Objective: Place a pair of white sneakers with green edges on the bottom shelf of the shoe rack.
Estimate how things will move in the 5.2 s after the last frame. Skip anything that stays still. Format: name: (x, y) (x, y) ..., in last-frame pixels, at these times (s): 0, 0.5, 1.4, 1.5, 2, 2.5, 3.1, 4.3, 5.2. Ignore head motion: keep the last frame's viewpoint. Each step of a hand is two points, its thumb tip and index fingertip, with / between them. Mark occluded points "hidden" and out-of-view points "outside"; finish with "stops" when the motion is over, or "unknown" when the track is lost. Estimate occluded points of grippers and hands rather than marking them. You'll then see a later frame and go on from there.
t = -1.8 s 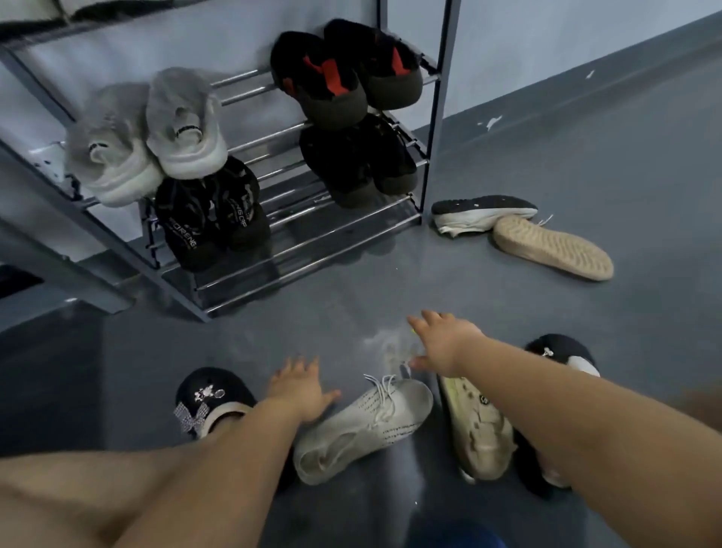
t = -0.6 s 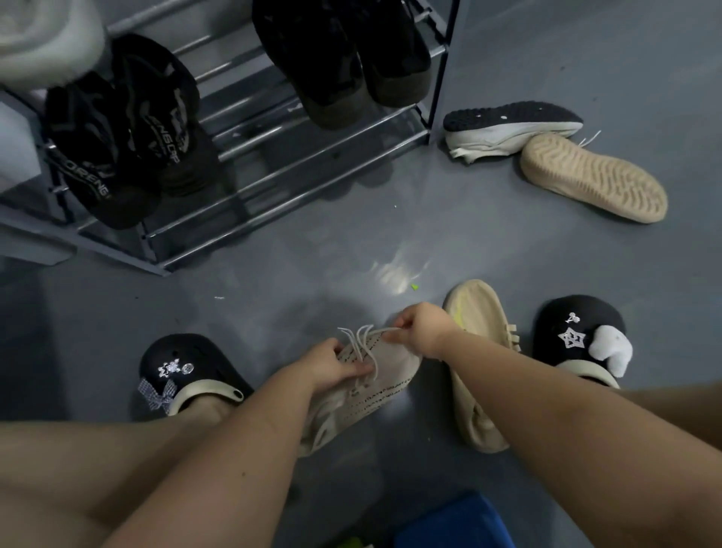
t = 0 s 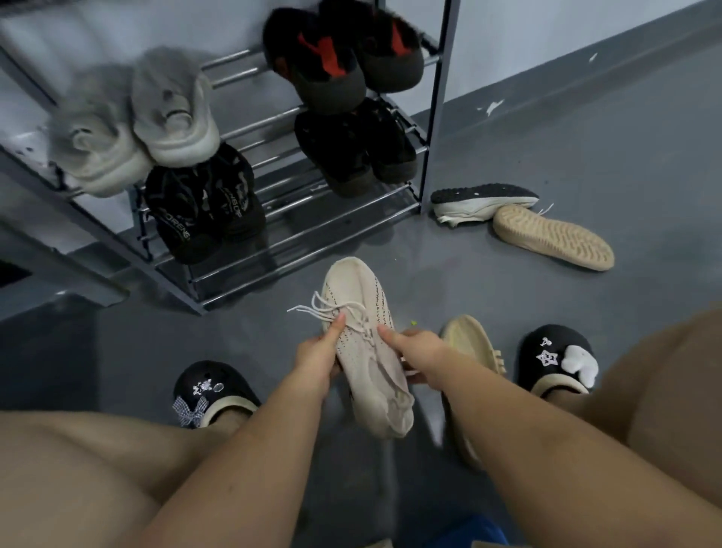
white sneaker with green edges: (367, 345) (363, 346) (328, 336) stops
beige sneaker: (472, 367) (472, 367) (472, 367) (472, 367) (475, 381) (474, 384) (419, 338) (387, 329) (378, 347)
left hand: (349, 314)/(350, 336) (343, 348)/(351, 349) (322, 351)/(319, 341) (336, 343)/(332, 329) (422, 387)/(411, 365) (463, 396)/(446, 370) (406, 346)/(399, 331) (387, 361)/(374, 322) (428, 242)/(426, 200)
right hand: (376, 324)/(383, 343) (371, 319)/(378, 344) (346, 344)/(356, 335) (362, 348)/(372, 330) (497, 372)/(491, 346) (486, 386)/(486, 362) (438, 334)/(441, 326) (414, 358)/(417, 318) (502, 241)/(515, 197)

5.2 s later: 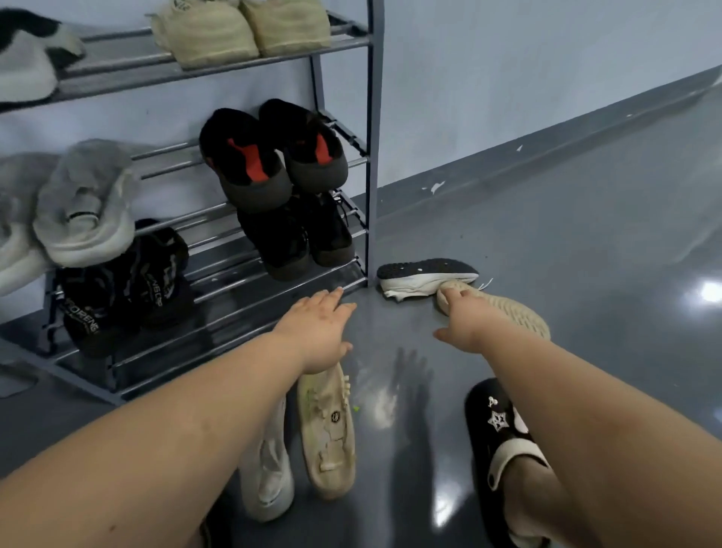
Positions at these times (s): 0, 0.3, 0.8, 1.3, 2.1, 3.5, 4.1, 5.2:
white sneaker with green edges: (267, 458) (267, 458) (267, 458) (267, 458) (267, 458) (267, 458) (262, 431) (271, 425)
white sneaker with green edges: (425, 278) (425, 278) (425, 278) (419, 277) (409, 281) (311, 389) (316, 407) (313, 411)
left hand: (355, 337)/(355, 292) (377, 313)/(377, 277) (398, 297)/(396, 273) (394, 275)/(381, 274) (386, 278)/(382, 278) (280, 405)/(294, 414) (263, 446)/(244, 441) (261, 455)/(267, 453)
right hand: (432, 332)/(444, 286) (434, 298)/(443, 271) (429, 278)/(438, 264) (403, 266)/(412, 254) (399, 291)/(406, 264) (306, 412)/(309, 394) (320, 441)/(327, 419) (330, 432)/(343, 419)

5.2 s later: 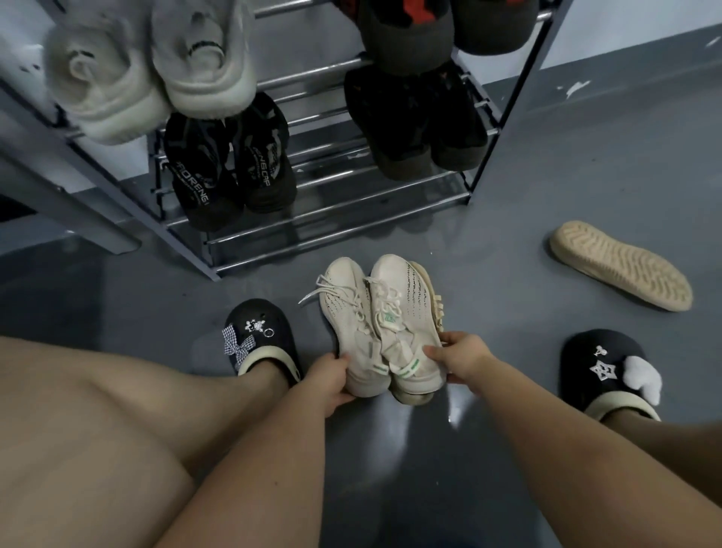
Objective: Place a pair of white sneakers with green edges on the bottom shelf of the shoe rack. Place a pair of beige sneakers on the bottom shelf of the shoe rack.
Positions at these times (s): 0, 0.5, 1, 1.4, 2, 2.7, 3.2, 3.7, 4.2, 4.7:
white sneaker with green edges: (353, 328) (324, 339) (263, 302) (251, 264) (249, 255) (248, 249) (243, 241) stops
white sneaker with green edges: (404, 324) (386, 322) (317, 284) (299, 247) (292, 244) (289, 238) (285, 222) stops
beige sneaker: (622, 266) (622, 266) (622, 266) (622, 266) (622, 266) (622, 266) (622, 266) (622, 266) (622, 266) (605, 268)
left hand: (348, 354)/(350, 353) (317, 374)/(325, 377) (247, 325)/(260, 334) (232, 278)/(241, 289) (242, 242)/(240, 255) (253, 256)/(228, 244) (330, 294)/(299, 248) (456, 353)/(454, 301) (543, 263)/(536, 227) (560, 261)/(544, 230)
right hand: (423, 349)/(432, 339) (413, 352)/(414, 338) (339, 303)/(339, 300) (311, 251)/(314, 253) (277, 247)/(300, 237) (285, 255)/(301, 226) (379, 299)/(382, 248) (495, 332)/(509, 283) (618, 267)/(640, 243) (594, 253)/(615, 236)

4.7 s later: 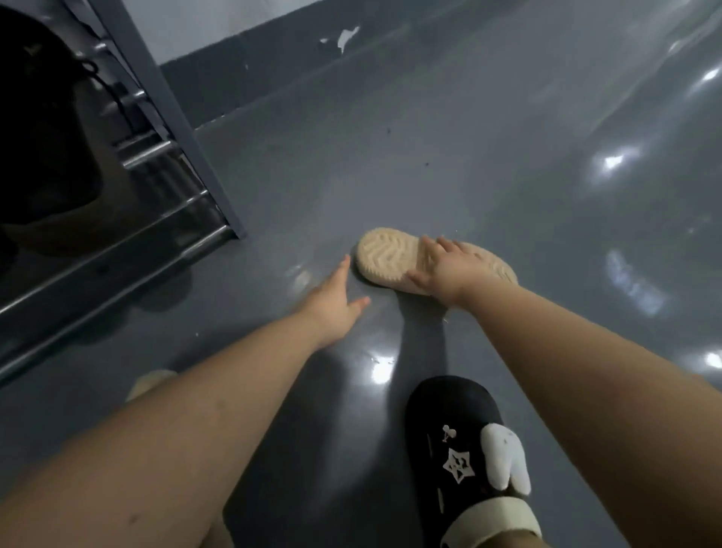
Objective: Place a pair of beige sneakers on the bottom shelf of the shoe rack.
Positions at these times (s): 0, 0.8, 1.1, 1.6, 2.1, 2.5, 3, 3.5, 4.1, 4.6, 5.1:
beige sneaker: (186, 463) (186, 463) (186, 463) (186, 463) (186, 463) (197, 463) (216, 450) (179, 459) (123, 419) (127, 311) (144, 297)
beige sneaker: (434, 264) (260, 356) (79, 490) outside (124, 478) (266, 433) (281, 441) (254, 439) (205, 390) (199, 286) (195, 270)
left hand: (367, 298)/(342, 254) (135, 318)/(130, 310) outside outside outside outside outside outside outside/(34, 547) (25, 405)/(32, 368) (50, 324)/(50, 316)
right hand: (406, 270)/(426, 235) (173, 362)/(234, 346) outside/(82, 503) outside outside (244, 544)/(270, 466) outside/(283, 462) outside/(276, 471) (179, 523)/(203, 447) (161, 327)/(179, 291) (158, 261)/(164, 253)

